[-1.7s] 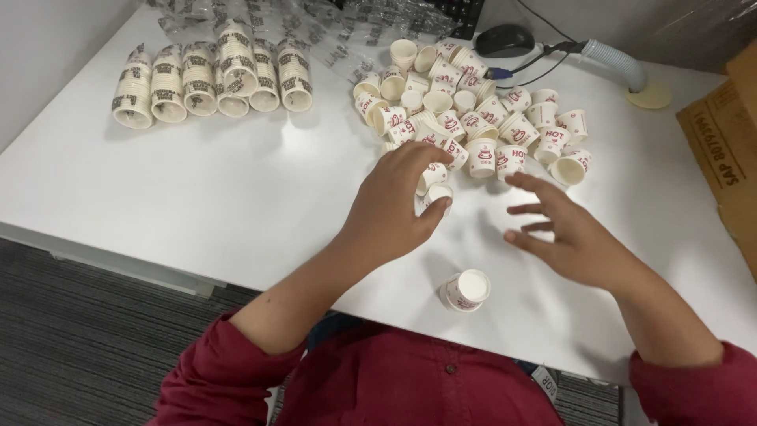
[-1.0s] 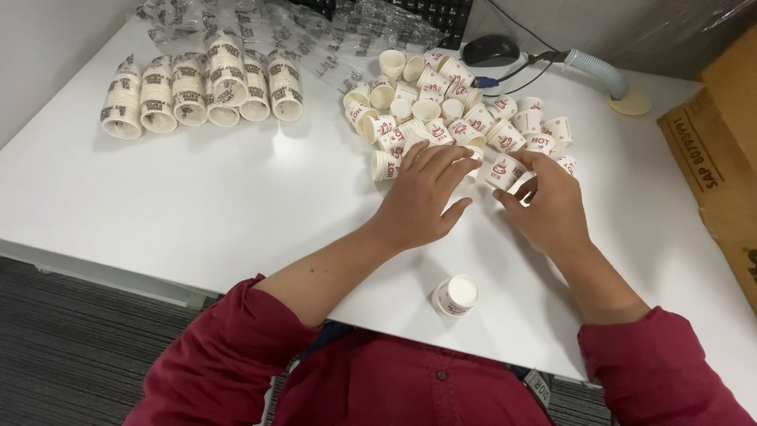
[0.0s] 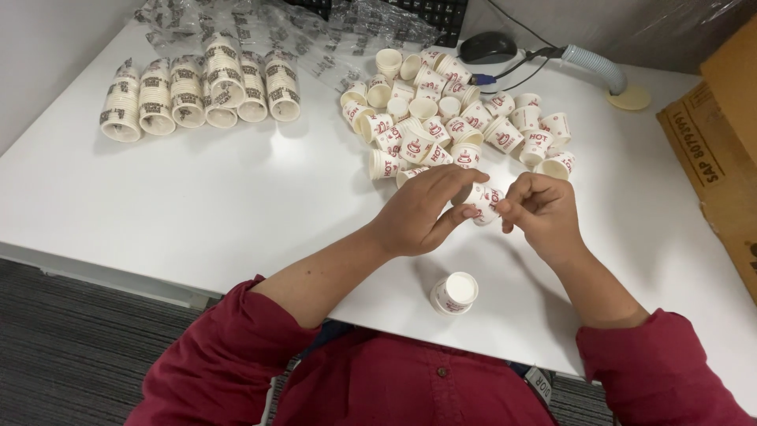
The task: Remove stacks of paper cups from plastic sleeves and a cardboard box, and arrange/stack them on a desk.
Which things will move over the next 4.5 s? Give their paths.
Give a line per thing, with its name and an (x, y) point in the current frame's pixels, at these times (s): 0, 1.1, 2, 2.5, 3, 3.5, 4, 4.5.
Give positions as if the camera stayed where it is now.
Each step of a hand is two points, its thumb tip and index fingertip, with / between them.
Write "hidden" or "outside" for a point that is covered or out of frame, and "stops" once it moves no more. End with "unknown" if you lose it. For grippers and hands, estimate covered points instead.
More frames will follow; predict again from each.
white paper cup with red print: (485, 205) (487, 208) (473, 285) (472, 287) (466, 288) (464, 289) stops
white paper cup with red print: (432, 201) (432, 201) (432, 201) (432, 201) (432, 201) (432, 201) (432, 208) (452, 212)
left hand: (479, 214)/(485, 179) (470, 207)/(483, 181) (460, 297)/(476, 265) (459, 298)/(471, 266) (454, 300)/(468, 270) (447, 307)/(461, 268) (422, 228)/(424, 188) (447, 234)/(446, 195)
right hand: (499, 203)/(504, 209) (486, 233)/(497, 185) (486, 299)/(486, 268) (483, 303)/(483, 267) (477, 304)/(476, 274) (469, 318)/(472, 273) (458, 236)/(457, 199) (455, 231)/(469, 207)

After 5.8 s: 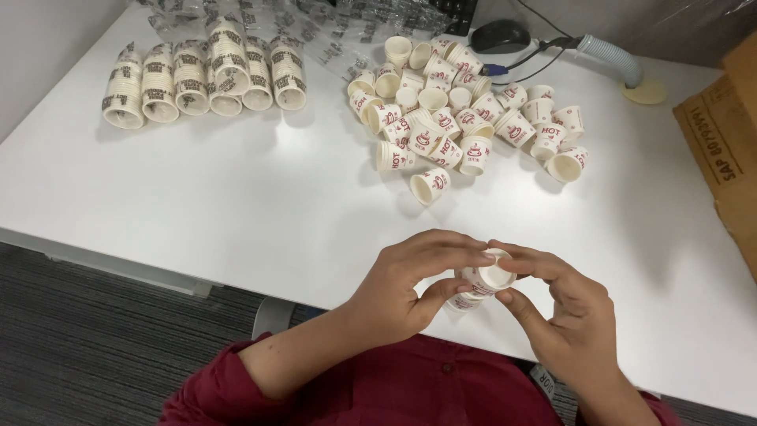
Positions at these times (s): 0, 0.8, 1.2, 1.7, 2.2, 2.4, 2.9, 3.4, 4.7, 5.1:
white paper cup with red print: (488, 272) (481, 285) (479, 287) (472, 286) (473, 287) (471, 287) (469, 295) stops
white paper cup with red print: (431, 185) (431, 185) (431, 185) (431, 185) (431, 185) (431, 185) (431, 185) (443, 196) (512, 285) (521, 279)
left hand: (465, 285)/(488, 253) (461, 297)/(483, 268) (463, 296)/(482, 269) (450, 295)/(474, 273) (467, 314)/(476, 254) (462, 316)/(471, 266) (438, 323)/(450, 239) (440, 235)/(451, 187) (486, 288)/(485, 272) (497, 311)/(497, 270)
right hand: (500, 292)/(502, 261) (492, 303)/(492, 274) (492, 307)/(493, 279) (481, 306)/(482, 278) (477, 313)/(483, 261) (474, 316)/(478, 274) (483, 319)/(491, 249) (495, 293)/(490, 235) (507, 303)/(522, 251) (516, 299)/(543, 265)

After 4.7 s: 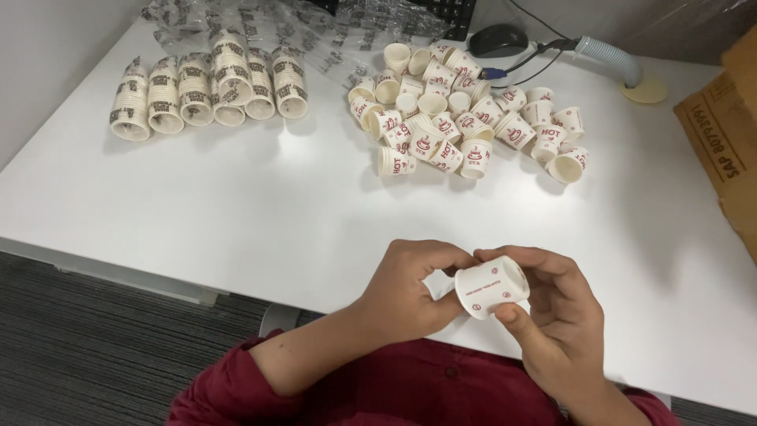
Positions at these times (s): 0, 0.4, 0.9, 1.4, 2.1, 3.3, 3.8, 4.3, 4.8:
white paper cup with red print: (491, 286) (502, 280) (486, 290) (475, 288) (461, 287) (465, 288) (463, 282) stops
short stack of red-printed paper cups: (397, 162) (397, 162) (397, 162) (397, 162) (397, 162) (397, 162) (397, 162) (402, 167) (436, 192)
left hand: (478, 290)/(476, 274) (488, 313)/(487, 272) (467, 299)/(478, 270) (459, 301)/(477, 274) (455, 310)/(467, 275) (461, 325)/(458, 273) (401, 297)/(409, 203) (406, 201)/(403, 152) (450, 212)/(442, 178)
right hand: (499, 304)/(512, 252) (509, 300)/(536, 265) (502, 304)/(511, 283) (493, 306)/(494, 283) (483, 310)/(481, 281) (469, 317)/(469, 268) (509, 288)/(500, 234) (467, 213)/(473, 204) (465, 222)/(445, 198)

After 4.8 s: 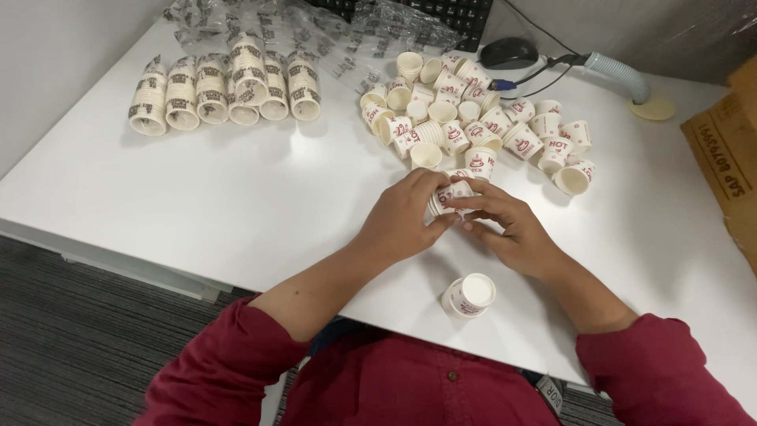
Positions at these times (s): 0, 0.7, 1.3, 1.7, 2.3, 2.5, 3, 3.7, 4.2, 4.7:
white paper cup with red print: (455, 196) (489, 186) (519, 189) (530, 207) (536, 247) (506, 262) (501, 271) (486, 285) (480, 282) (477, 285)
short stack of red-printed paper cups: (444, 200) (441, 204) (419, 184) (426, 203) (420, 191) stops
left hand: (454, 218)/(447, 184) (450, 235)/(432, 191) (448, 203)/(420, 164) (461, 205)/(441, 192) (508, 301)/(513, 263) (504, 293)/(502, 233) (485, 285)/(497, 234) (475, 302)/(485, 263) (466, 298)/(474, 268) (464, 316)/(465, 273)
right hand: (467, 228)/(449, 204) (492, 197)/(493, 169) (512, 178)/(507, 169) (497, 212)/(510, 190) (533, 269)/(561, 199) (522, 282)/(528, 218) (513, 290)/(519, 256) (498, 304)/(504, 279) (488, 308)/(493, 279) (478, 313)/(493, 259)

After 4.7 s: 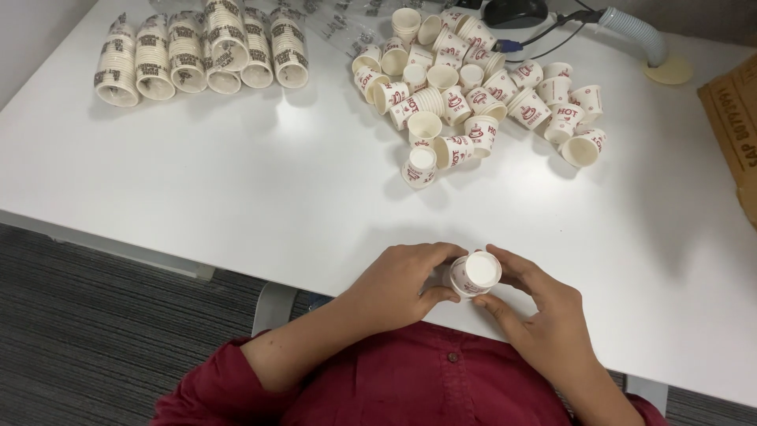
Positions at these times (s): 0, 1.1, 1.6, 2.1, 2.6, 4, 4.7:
white paper cup with red print: (477, 272) (475, 288) stops
white paper cup with red print: hidden hidden hidden (454, 196) (455, 200) (512, 172) (547, 227)
short stack of red-printed paper cups: (420, 167) (420, 167) (425, 190) (444, 203) (443, 206) (433, 175) (421, 169)
left hand: (463, 303)/(465, 260) (417, 238)/(393, 145) (428, 214)/(418, 176) (450, 223)/(445, 178) (447, 229)/(441, 185) (424, 195)/(412, 167) (465, 245)/(459, 216)
right hand: (476, 300)/(493, 245) (505, 271)/(503, 213) (467, 219)/(475, 164) (487, 228)/(445, 216) (482, 234)/(444, 217) (497, 214)/(501, 184) (544, 262)/(561, 240)

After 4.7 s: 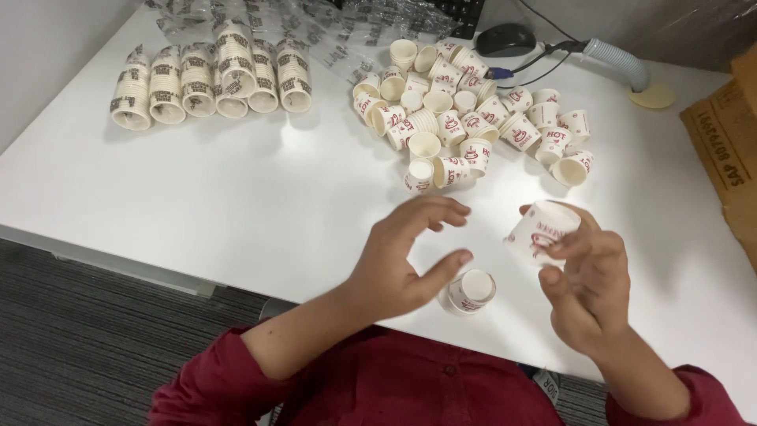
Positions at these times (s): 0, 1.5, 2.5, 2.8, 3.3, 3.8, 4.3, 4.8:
white paper cup with red print: (543, 233) (488, 286) (474, 290) stops
short stack of red-printed paper cups: (419, 176) (419, 176) (419, 176) (419, 176) (419, 176) (419, 176) (428, 201) (447, 202)
left hand: (463, 251)/(457, 223) (468, 296)/(481, 271) (459, 303)/(476, 269) (462, 307)/(467, 262) (449, 317)/(457, 270) (431, 229)/(430, 163) (429, 215)/(433, 185) (457, 215)/(443, 180)
right hand: (541, 267)/(556, 244) (501, 302)/(503, 280) (483, 307)/(486, 270) (481, 309)/(485, 269) (475, 315)/(489, 250) (481, 252)/(470, 208) (460, 235)/(453, 204) (467, 228)/(474, 184)

